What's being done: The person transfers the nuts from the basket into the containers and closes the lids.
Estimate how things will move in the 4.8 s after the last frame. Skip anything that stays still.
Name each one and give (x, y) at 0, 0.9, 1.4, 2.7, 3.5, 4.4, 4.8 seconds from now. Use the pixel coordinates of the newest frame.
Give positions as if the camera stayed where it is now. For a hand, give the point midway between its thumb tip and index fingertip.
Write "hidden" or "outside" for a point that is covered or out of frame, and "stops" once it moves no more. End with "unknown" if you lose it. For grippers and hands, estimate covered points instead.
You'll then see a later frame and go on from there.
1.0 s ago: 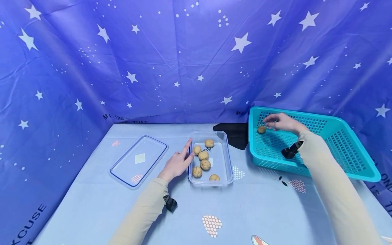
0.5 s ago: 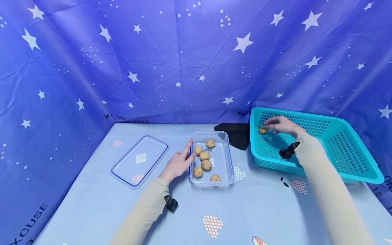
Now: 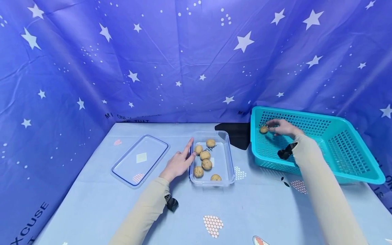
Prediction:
walnut: (264, 129) (263, 135) (264, 127) (255, 122) (237, 128) (220, 147) (219, 157)
right hand: (271, 127) (265, 133) (266, 127) (258, 120) (240, 129) (223, 148) (220, 157)

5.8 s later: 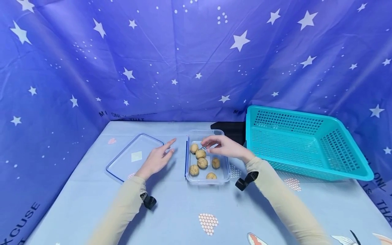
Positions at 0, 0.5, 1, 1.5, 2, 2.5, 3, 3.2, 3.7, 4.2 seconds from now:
clear lid with blue seal: (136, 159) (136, 159) (136, 159) (136, 158) (136, 159) (139, 154) (147, 144) (149, 143) (166, 141) (180, 142)
left hand: (177, 144) (153, 145) (133, 142) (125, 147) (125, 149) (124, 148) (130, 143) (130, 141) (147, 138) (160, 137)
right hand: (207, 148) (194, 148) (180, 146) (166, 148) (160, 154) (160, 145) (165, 135) (168, 132) (188, 131) (203, 133)

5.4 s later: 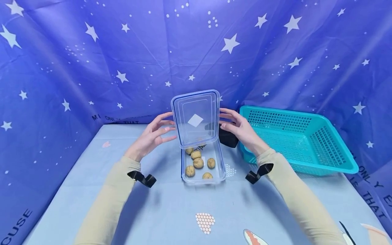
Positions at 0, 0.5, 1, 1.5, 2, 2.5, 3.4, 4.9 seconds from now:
clear lid with blue seal: (196, 120) (202, 124) (199, 139) (200, 150) (203, 151) (202, 153) (200, 150) (199, 147)
clear plastic container: (203, 159) (203, 159) (203, 159) (203, 159) (203, 159) (203, 159) (201, 155) (199, 151)
left hand: (174, 120) (176, 127) (178, 138) (186, 150) (190, 149) (188, 149) (185, 144) (185, 141)
right hand: (224, 116) (229, 123) (224, 136) (221, 143) (222, 146) (222, 148) (219, 143) (218, 137)

